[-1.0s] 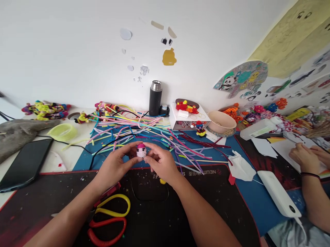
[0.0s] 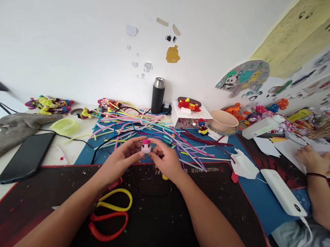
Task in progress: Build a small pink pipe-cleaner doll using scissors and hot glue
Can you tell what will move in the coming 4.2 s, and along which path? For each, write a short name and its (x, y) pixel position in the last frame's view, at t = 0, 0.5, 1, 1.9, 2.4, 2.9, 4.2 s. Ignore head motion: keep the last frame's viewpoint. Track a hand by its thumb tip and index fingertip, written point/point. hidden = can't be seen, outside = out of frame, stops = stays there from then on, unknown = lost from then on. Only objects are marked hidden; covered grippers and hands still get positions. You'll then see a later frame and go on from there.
left hand: (148, 151)/(148, 139) (148, 151)/(148, 142) (149, 152)/(147, 145) (149, 151)/(146, 147) (149, 151)/(146, 146) (147, 152)/(148, 140) (147, 153)/(144, 142)
right hand: (148, 154)/(146, 140) (148, 155)/(145, 141) (145, 156)/(141, 143) (145, 157)/(140, 143) (145, 156)/(141, 143) (147, 155)/(145, 141) (150, 150)/(148, 149)

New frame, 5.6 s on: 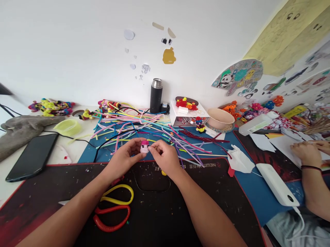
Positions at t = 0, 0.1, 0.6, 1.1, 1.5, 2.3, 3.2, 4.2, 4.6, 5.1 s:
tiny pipe-cleaner snippet: (147, 148) (148, 148) (150, 145) (150, 144) (149, 145) (149, 146) (148, 147) (148, 147) (155, 144) (151, 146)
right hand: (150, 147)/(151, 151) (150, 147)/(151, 151) (151, 145)/(153, 149) (152, 144)/(153, 149) (151, 145)/(153, 149) (151, 146)/(150, 148) (150, 147)/(149, 148) (151, 149)/(151, 151) (155, 142)/(156, 146) (150, 145)/(153, 148)

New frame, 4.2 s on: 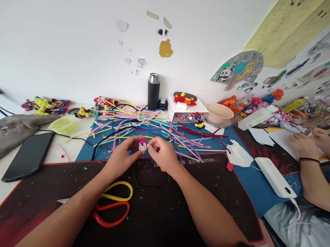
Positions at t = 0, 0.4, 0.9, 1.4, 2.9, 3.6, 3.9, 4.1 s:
tiny pipe-cleaner snippet: (146, 144) (153, 140) (149, 143) (144, 147) stops
left hand: (145, 149)/(145, 139) (142, 148)/(141, 140) (143, 147)/(142, 141) (143, 147)/(144, 149) stops
right hand: (149, 146)/(149, 147) (153, 139)/(154, 142) (148, 142)/(151, 145) (144, 147)/(145, 149) (145, 144)/(144, 146) (144, 147)/(146, 150) stops

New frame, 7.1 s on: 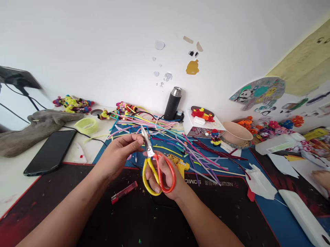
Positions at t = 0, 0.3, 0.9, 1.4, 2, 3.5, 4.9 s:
scissors with red and yellow handles: (154, 160) (162, 159) (155, 167) (155, 168) (156, 167) (158, 166) (159, 168)
tiny pipe-cleaner snippet: (144, 140) (143, 140) (145, 143) (145, 143) (145, 144) (144, 140) (150, 144)
left hand: (147, 140)/(142, 145) (145, 138)/(142, 143) (149, 143)/(141, 150) (149, 145)/(141, 151) (149, 144)/(141, 151) (148, 140)/(141, 147) (153, 144)/(147, 148)
right hand: (160, 154)/(141, 156) (175, 157)/(148, 155) (145, 170)/(142, 166) (142, 173)/(142, 167) (142, 171)/(142, 168) (157, 170)/(144, 162) (149, 165)/(147, 174)

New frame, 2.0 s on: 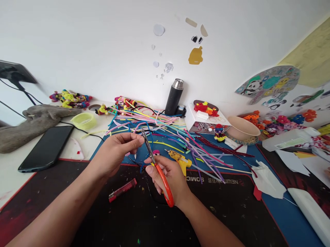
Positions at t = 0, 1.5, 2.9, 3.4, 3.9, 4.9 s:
left hand: (148, 140)/(140, 147) (146, 135)/(140, 143) (153, 140)/(146, 144) stops
right hand: (140, 169)/(142, 165) (156, 168)/(143, 159) (148, 162)/(146, 171) (142, 166)/(146, 170) (141, 167)/(146, 172) (143, 165)/(146, 174)

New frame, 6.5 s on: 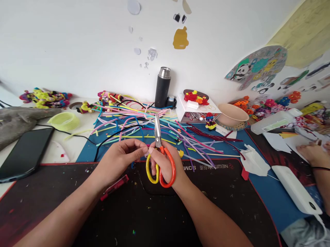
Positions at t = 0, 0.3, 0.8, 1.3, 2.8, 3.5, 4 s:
scissors with red and yellow handles: (159, 150) (160, 150) (160, 150) (159, 153) (160, 152) (166, 145) (168, 144)
tiny pipe-cleaner snippet: (148, 149) (148, 149) (147, 148) (146, 150) (148, 147) (144, 146) (142, 147)
left hand: (153, 149)/(148, 153) (152, 148)/(148, 152) (152, 149)/(147, 152) (150, 148)/(147, 153) (145, 144)/(148, 150) (143, 141)/(144, 150) (144, 143)/(141, 152)
right hand: (146, 147)/(149, 150) (146, 147)/(150, 150) (145, 147)/(149, 149) (144, 152)/(147, 149) (147, 149)/(148, 148) (154, 140)/(154, 141) (159, 138)/(157, 139)

